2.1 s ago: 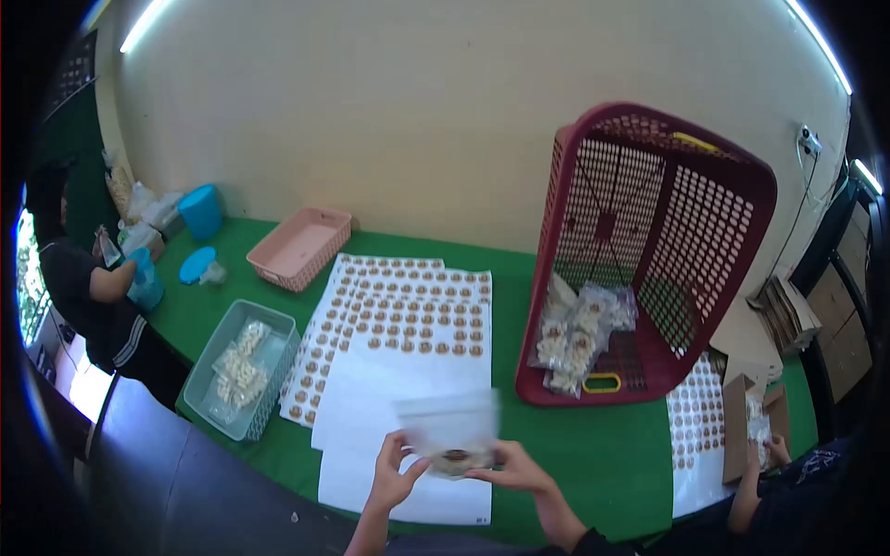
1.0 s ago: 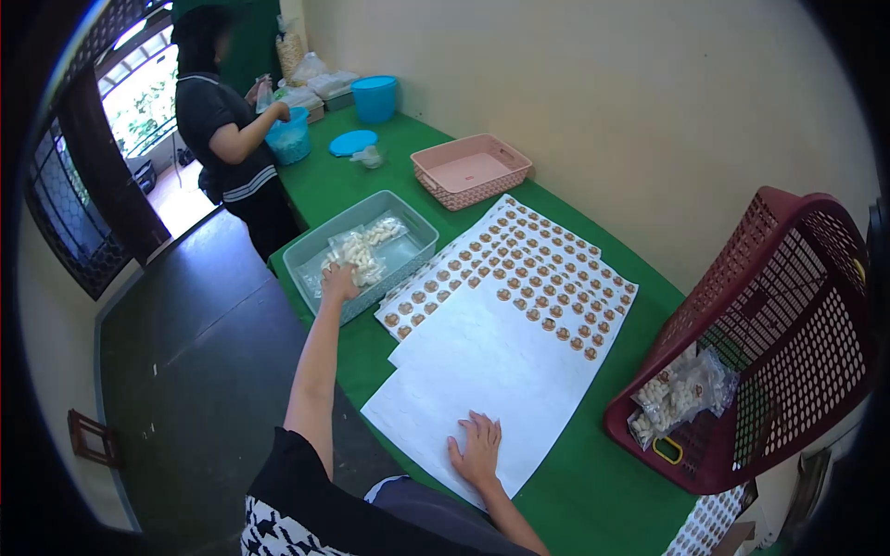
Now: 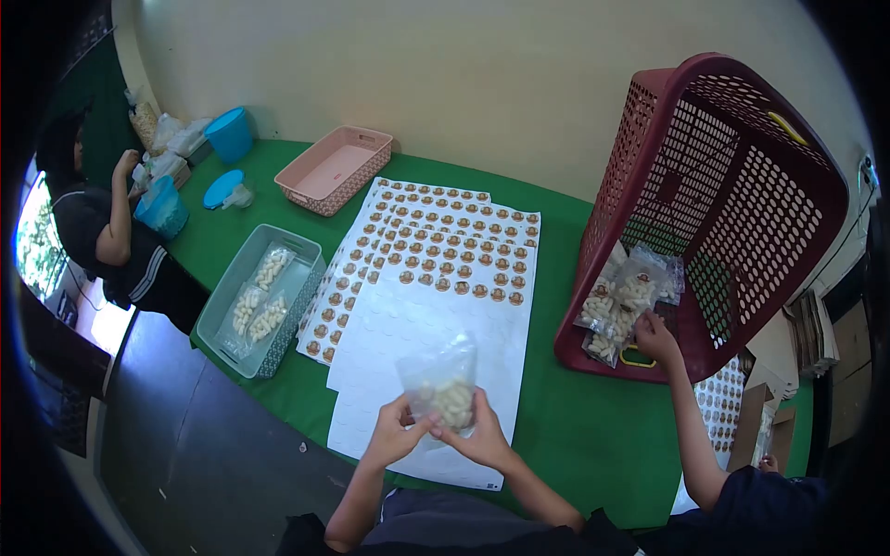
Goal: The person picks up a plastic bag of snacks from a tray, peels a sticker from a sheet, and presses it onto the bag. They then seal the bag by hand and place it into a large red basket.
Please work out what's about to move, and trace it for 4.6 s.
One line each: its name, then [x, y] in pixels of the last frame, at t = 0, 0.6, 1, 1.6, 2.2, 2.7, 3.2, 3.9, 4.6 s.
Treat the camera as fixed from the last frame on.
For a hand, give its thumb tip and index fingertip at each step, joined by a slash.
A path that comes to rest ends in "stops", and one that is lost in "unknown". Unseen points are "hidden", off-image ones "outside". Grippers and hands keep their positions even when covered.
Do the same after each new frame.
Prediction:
clear zip bag of white snacks: [442, 388] [405, 380] [423, 380] [421, 394] [452, 405] [450, 414] [470, 429] [512, 421] [490, 425]
round brown logo sticker: [516, 297] [516, 297] [516, 296] [553, 283] [474, 429] [466, 434] [481, 450] [503, 434] [487, 438]
left hand: [436, 417]/[433, 397] [396, 395]/[397, 377] [412, 395]/[415, 384] [403, 404]/[411, 391] [442, 420]/[447, 400] [440, 432]/[447, 414] [456, 448]/[462, 428] [495, 441]/[494, 412] [488, 445]/[490, 428]
right hand: [436, 428]/[456, 387] [509, 330]/[516, 310] [506, 331]/[517, 305] [512, 326]/[557, 296] [485, 442]/[484, 437] [470, 450]/[467, 444] [485, 465]/[483, 461] [507, 439]/[495, 449] [493, 444]/[490, 458]

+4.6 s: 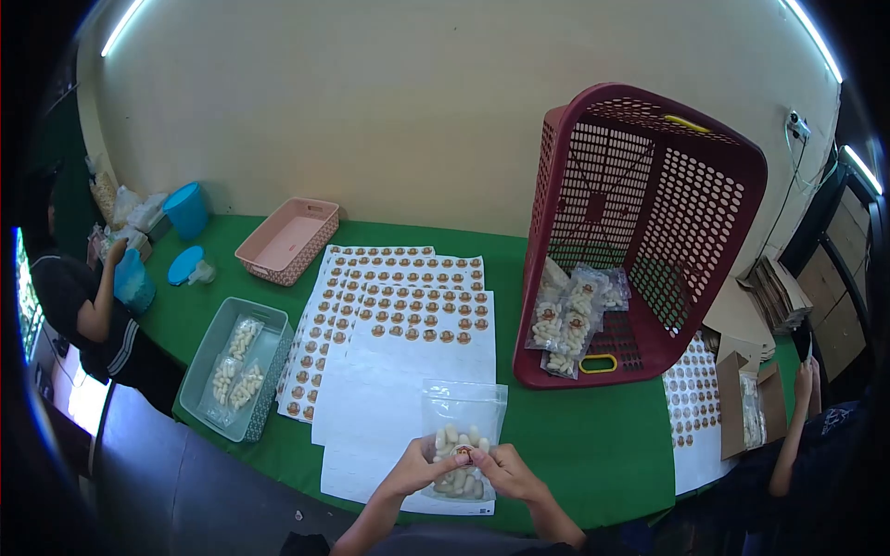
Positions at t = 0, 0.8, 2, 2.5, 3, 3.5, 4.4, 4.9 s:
clear zip bag of white snacks: [463, 439] [472, 439] [468, 452] [481, 437] [484, 433] [475, 408] [473, 456] [492, 445]
round brown logo sticker: [464, 453] [474, 447] [471, 466] [479, 457] [487, 449] hidden hidden hidden
left hand: [466, 457]/[466, 444] [475, 445]/[476, 441] [466, 434]/[469, 434] [476, 440]/[483, 434] [457, 424]/[469, 426] [470, 444]/[447, 395] [473, 434]/[477, 430] [474, 439]/[478, 441]
right hand: [470, 455]/[473, 471] [485, 441]/[481, 434] [481, 441]/[478, 434] [495, 430]/[492, 424] [512, 421]/[501, 418] [493, 434]/[487, 414] [484, 435]/[484, 431] [512, 426]/[516, 428]

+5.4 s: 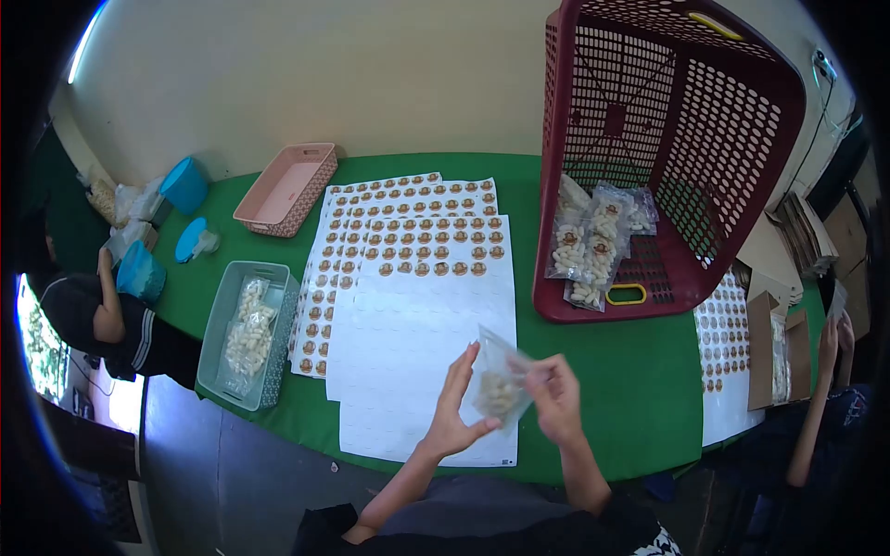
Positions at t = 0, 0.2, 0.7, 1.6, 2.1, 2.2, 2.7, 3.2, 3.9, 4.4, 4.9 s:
clear zip bag of white snacks: [502, 381] [477, 395] [516, 394] [475, 378] [634, 303] [611, 277] [585, 263] [585, 263] hidden hidden hidden
clear zip bag of white snacks: [249, 342] [249, 342] [249, 342] [249, 342] [249, 342] [249, 342] [245, 338] [243, 335] [392, 371] [406, 353] [442, 376]
round brown logo sticker: hidden [491, 406] [519, 410] [479, 394] [639, 307] [619, 276] hidden hidden hidden hidden hidden
round brown logo sticker: [477, 268] [477, 268] [477, 268] [477, 268] [477, 268] [477, 268] [477, 268] [477, 268] [477, 265] [478, 272] [501, 353]
left hand: [500, 408]/[470, 347] [461, 378]/[477, 354] [511, 419]/[502, 395] [466, 386]/[463, 389] [294, 358]/[290, 355] [260, 356]/[258, 355] [264, 345]/[234, 328] [250, 333]/[244, 323] [368, 389]/[378, 385] [407, 370]/[380, 342] [444, 385]/[439, 356]
right hand: [525, 381]/[527, 364] [490, 416]/[488, 391] [542, 359]/[533, 373] [481, 398]/[481, 389] [621, 313]/[645, 313] [613, 292]/[625, 286] [593, 291]/[615, 283] [469, 323]/[475, 296] [471, 297]/[476, 271] [484, 284]/[490, 268] [507, 365]/[507, 354]

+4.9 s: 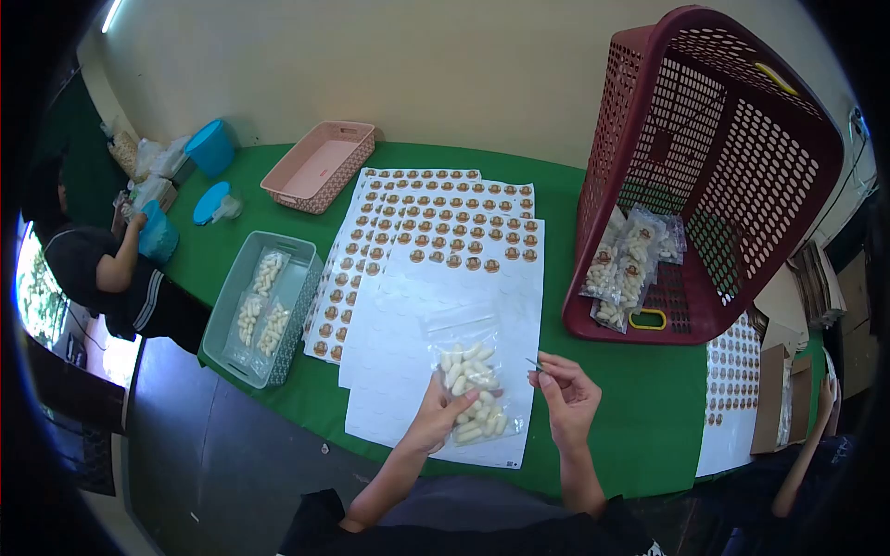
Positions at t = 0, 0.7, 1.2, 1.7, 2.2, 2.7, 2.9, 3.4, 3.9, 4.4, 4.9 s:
clear zip bag of white snacks: [473, 379] [497, 393] [502, 394] [515, 405] [528, 397] [523, 403] [526, 401] [519, 408] [513, 417] [493, 439] [500, 428]
round brown logo sticker: [535, 364] [508, 405] [510, 408] [513, 422] [518, 410] [513, 414] [516, 416] [514, 423] [504, 432] [499, 436] [495, 440]
left hand: [476, 390]/[472, 359] [488, 403]/[495, 378] [492, 409]/[500, 381] [502, 418]/[505, 386] [515, 422]/[511, 393] [511, 429]/[500, 408] [515, 439]/[504, 403] [513, 442]/[499, 393] [505, 451]/[501, 400] [497, 427]/[492, 425] [496, 400]/[500, 398]
right hand: [542, 377]/[545, 366] [510, 427]/[509, 420] [512, 430]/[512, 425] [524, 421]/[522, 398] [520, 419]/[515, 407] [519, 418]/[520, 404] [518, 416]/[518, 401] [510, 425]/[513, 409] [511, 428]/[512, 416] [488, 456]/[486, 427] [490, 447]/[495, 424]

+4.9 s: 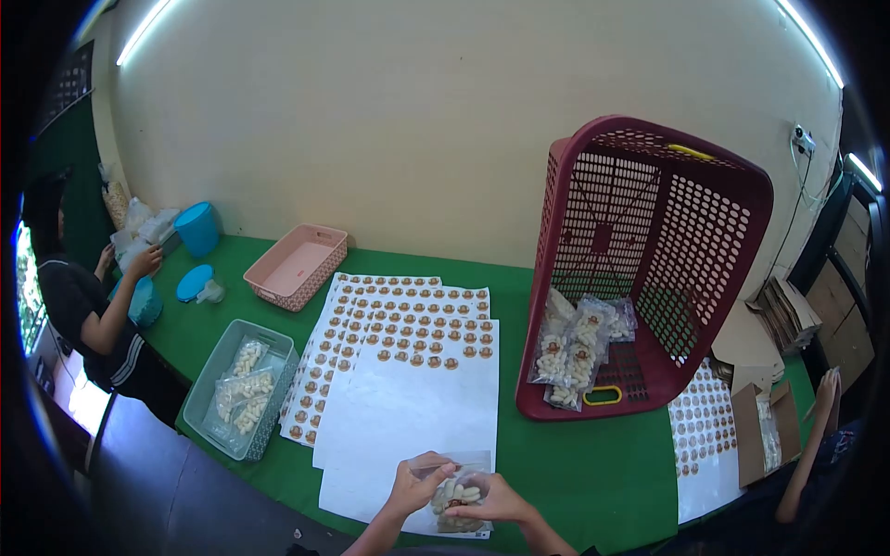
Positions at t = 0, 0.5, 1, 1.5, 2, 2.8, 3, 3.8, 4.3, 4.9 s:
clear zip bag of white snacks: [459, 493] [466, 491] [461, 497] [457, 484] [448, 478] [481, 462] [482, 461] [467, 466] [580, 376] [578, 351]
round brown logo sticker: [456, 505] [467, 501] [463, 504] [460, 493] hidden hidden hidden [467, 470] [576, 389] hidden
left hand: [452, 468]/[456, 467] [471, 470]/[472, 468] [449, 479]/[455, 477] [444, 477]/[447, 457] [437, 461]/[446, 456] [466, 489]/[464, 472] [463, 488]/[461, 473] [460, 471]/[467, 467] [338, 425]/[326, 407] [237, 388]/[237, 396]
right hand: [450, 508]/[454, 491] [476, 471]/[474, 462] [483, 483]/[477, 476] [486, 468]/[475, 460] [480, 463]/[485, 442] [496, 455]/[490, 450] [474, 476]/[478, 470] [467, 476]/[466, 475] [555, 419]/[570, 399] [561, 403]/[588, 381]

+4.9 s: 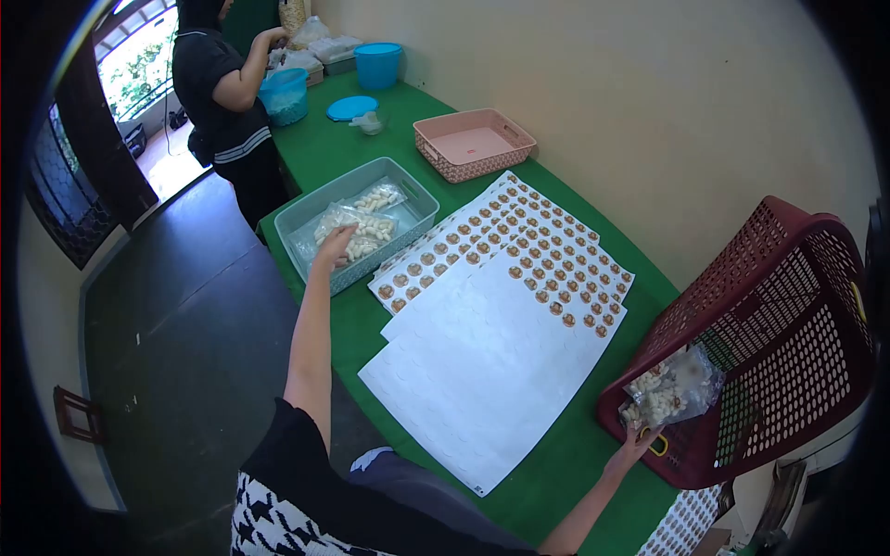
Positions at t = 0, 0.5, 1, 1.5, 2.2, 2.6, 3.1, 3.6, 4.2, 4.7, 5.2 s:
clear zip bag of white snacks: [350, 227] [321, 182] [267, 338] [317, 371] [408, 435] [602, 464] [601, 478] [611, 484] [613, 493] [595, 490] [590, 490]
round brown logo sticker: [569, 320] [569, 320] [569, 320] [569, 320] [580, 431] [638, 486] [621, 498] [605, 502] [593, 499] [578, 494] [571, 493]
left hand: [356, 220]/[347, 227] [337, 199]/[305, 189] [250, 347]/[227, 327] [285, 374]/[263, 343] [383, 445]/[396, 401] [589, 470]/[596, 438] [584, 483]/[593, 458] [580, 498]/[602, 469] [587, 503]/[601, 478] [582, 508]/[583, 479] [564, 525]/[576, 477]
right hand: [634, 424]/[663, 421] [568, 436]/[595, 424] [557, 343]/[575, 328] [557, 346]/[573, 330] [592, 445]/[600, 440] [640, 504]/[644, 499] [622, 518]/[633, 513] [601, 520]/[613, 516] [587, 519]/[601, 515] [591, 497]/[609, 476] [581, 495]/[581, 481]

